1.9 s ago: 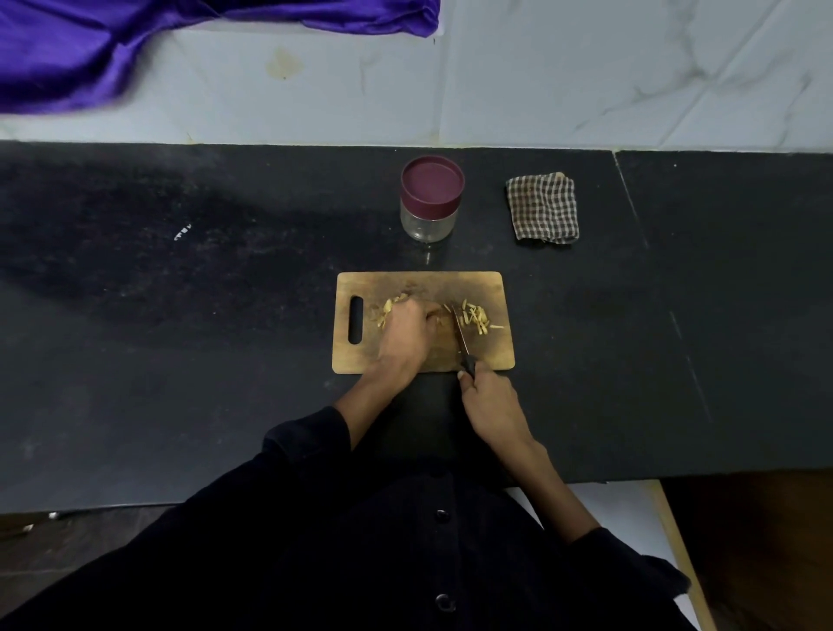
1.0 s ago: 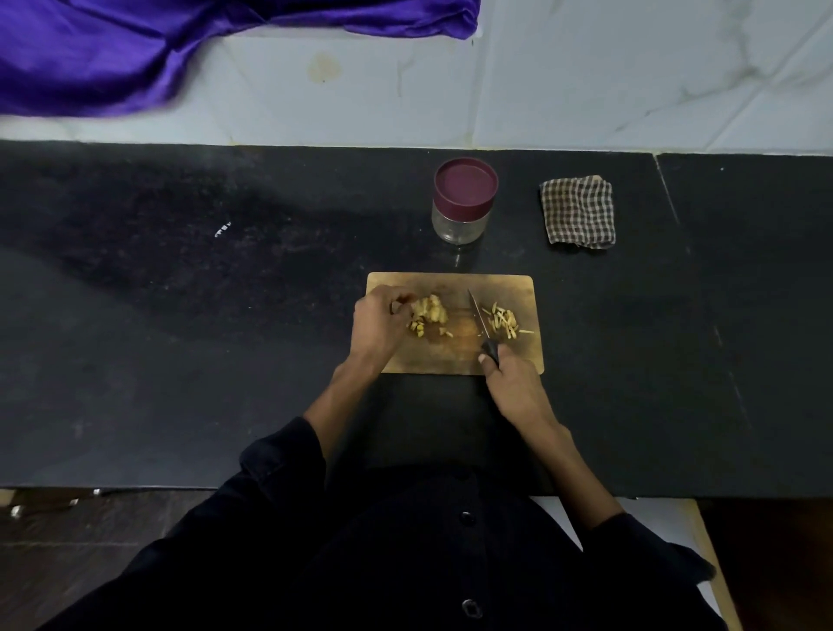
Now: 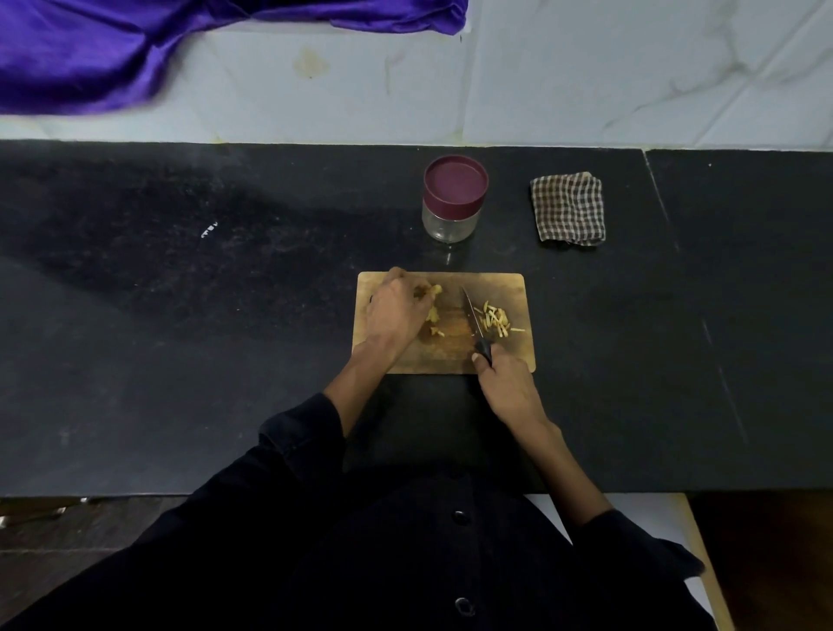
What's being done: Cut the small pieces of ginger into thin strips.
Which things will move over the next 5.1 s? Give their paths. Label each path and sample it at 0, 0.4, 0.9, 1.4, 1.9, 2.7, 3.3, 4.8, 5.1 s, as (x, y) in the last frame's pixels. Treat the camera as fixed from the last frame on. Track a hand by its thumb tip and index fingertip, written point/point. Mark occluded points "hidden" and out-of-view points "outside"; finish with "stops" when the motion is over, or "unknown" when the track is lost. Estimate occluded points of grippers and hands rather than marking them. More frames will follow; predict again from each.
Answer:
small ginger slice: (427, 294) (446, 309) (458, 314) (462, 318) (462, 320) stops
left hand: (427, 292)/(429, 290) (443, 309)/(445, 305) (459, 322)/(458, 300) (456, 325)/(453, 323) (457, 323)/(462, 298) (454, 324)/(451, 318) (456, 328)/(456, 321) (455, 324)/(461, 311) (455, 325)/(455, 318)

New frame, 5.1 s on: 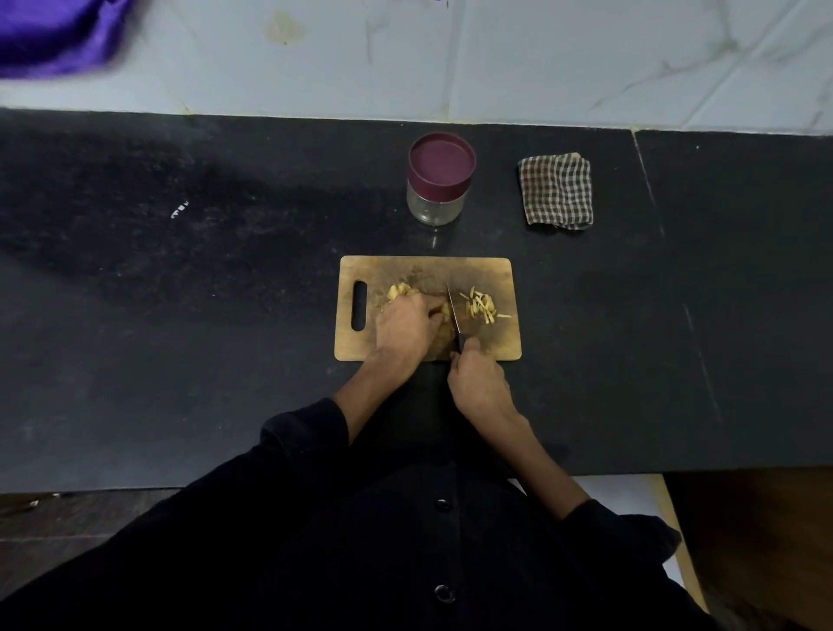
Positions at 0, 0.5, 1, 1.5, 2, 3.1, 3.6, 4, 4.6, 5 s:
black-handled knife: (457, 325) (471, 335) (459, 327) (459, 335) (476, 334) (457, 324) (461, 335) (467, 331) (457, 327) (456, 329)
right hand: (455, 351)/(461, 354) (465, 358)/(469, 368) (454, 350)/(460, 357) (455, 362)/(462, 367) (468, 357)/(472, 366) (452, 348)/(458, 354) (457, 361)/(462, 372) (458, 354)/(461, 365) (451, 349)/(456, 355) (451, 355)/(457, 359)

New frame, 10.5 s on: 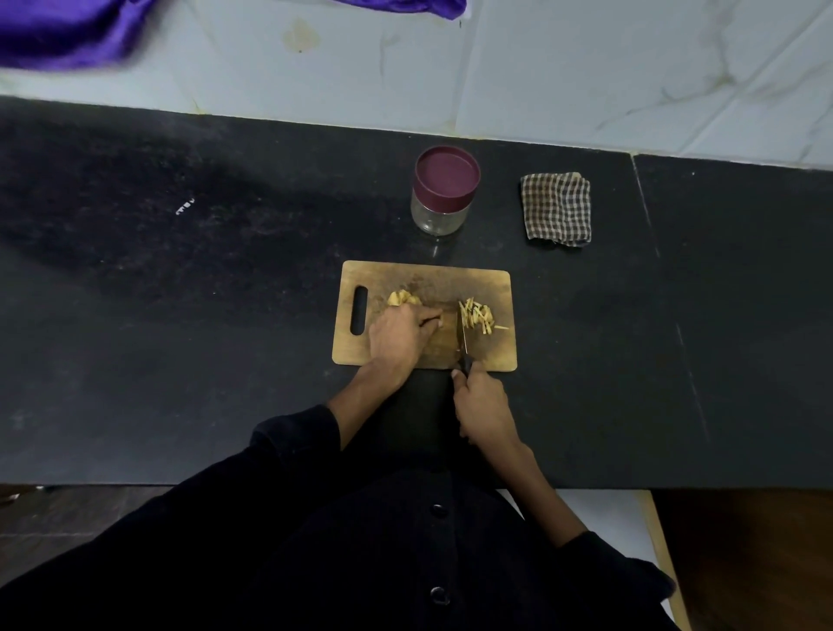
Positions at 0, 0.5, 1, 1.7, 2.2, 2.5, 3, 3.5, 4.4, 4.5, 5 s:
black-handled knife: (465, 347) (450, 348) (477, 341) (462, 329) (459, 326) (460, 326) (459, 325) (463, 328) (462, 335) stops
small ginger slice: hidden hidden hidden hidden hidden (410, 304) (415, 305) (440, 313) stops
left hand: (437, 318)/(437, 306) (432, 312)/(437, 304) (430, 306)/(434, 301) (379, 297)/(381, 284) (405, 306)/(404, 287) (412, 313)/(415, 290) (411, 312)/(417, 306) (438, 303)/(443, 301) (434, 316)/(439, 305) stops
right hand: (455, 368)/(459, 378) (444, 368)/(449, 380) (477, 364)/(483, 354) (462, 352)/(462, 359) (460, 348)/(458, 353) (460, 347)/(459, 352) (460, 348)/(458, 349) (462, 348)/(461, 349) (459, 357)/(460, 363) stops

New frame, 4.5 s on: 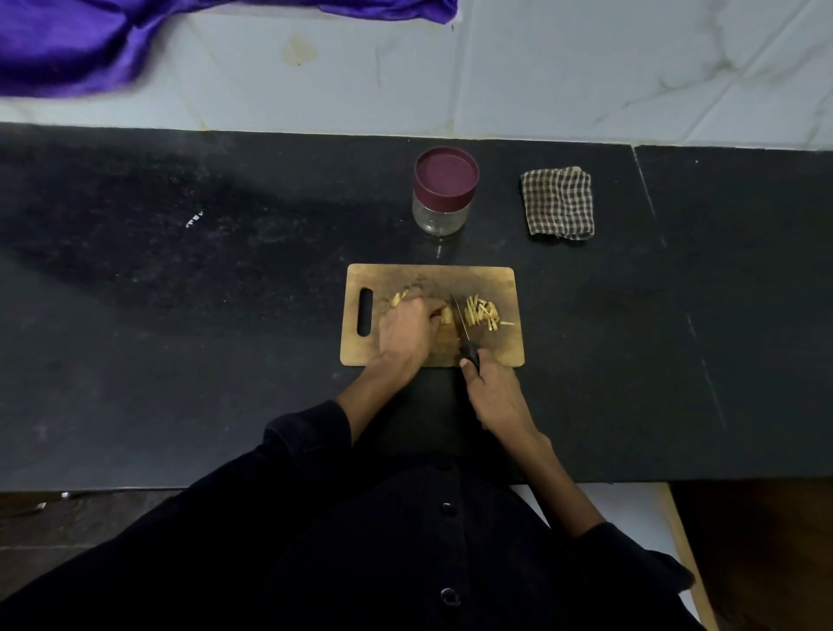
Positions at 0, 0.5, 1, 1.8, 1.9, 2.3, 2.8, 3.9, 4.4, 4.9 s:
right hand: (462, 357)/(464, 363) (460, 356)/(464, 363) (453, 355)/(460, 359) (455, 368)/(461, 370) (459, 375)/(467, 373) (459, 364)/(465, 371) (450, 354)/(457, 358) (450, 361)/(457, 366) (451, 355)/(457, 358) (461, 374)/(467, 376)

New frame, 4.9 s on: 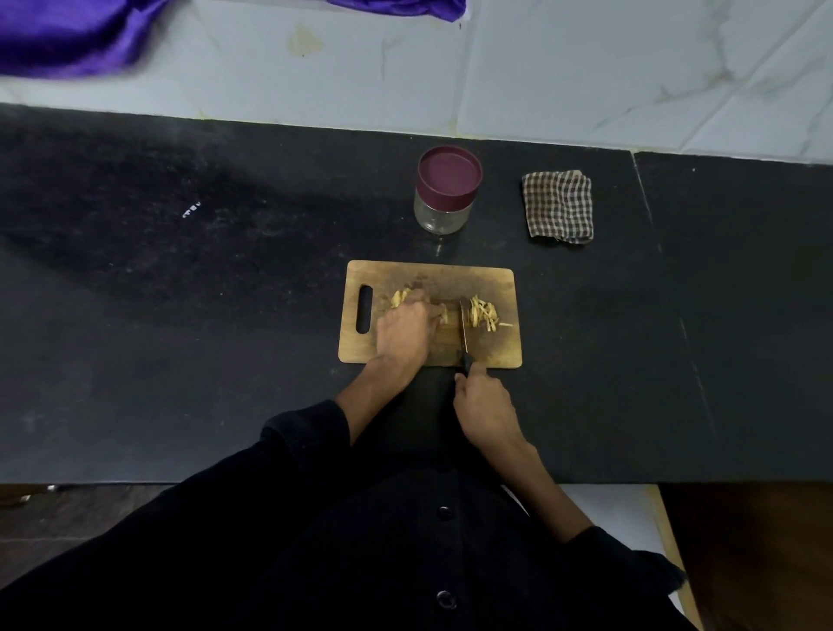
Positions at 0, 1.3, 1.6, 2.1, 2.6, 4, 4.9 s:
black-handled knife: (465, 346) (456, 348) (469, 351) (454, 332) (451, 326) (451, 331) (456, 340)
right hand: (459, 373)/(465, 376) (454, 374)/(460, 377) (465, 376)/(472, 374) (450, 355)/(456, 362) (448, 349)/(453, 355) (448, 353)/(453, 361) (453, 363)/(457, 367)

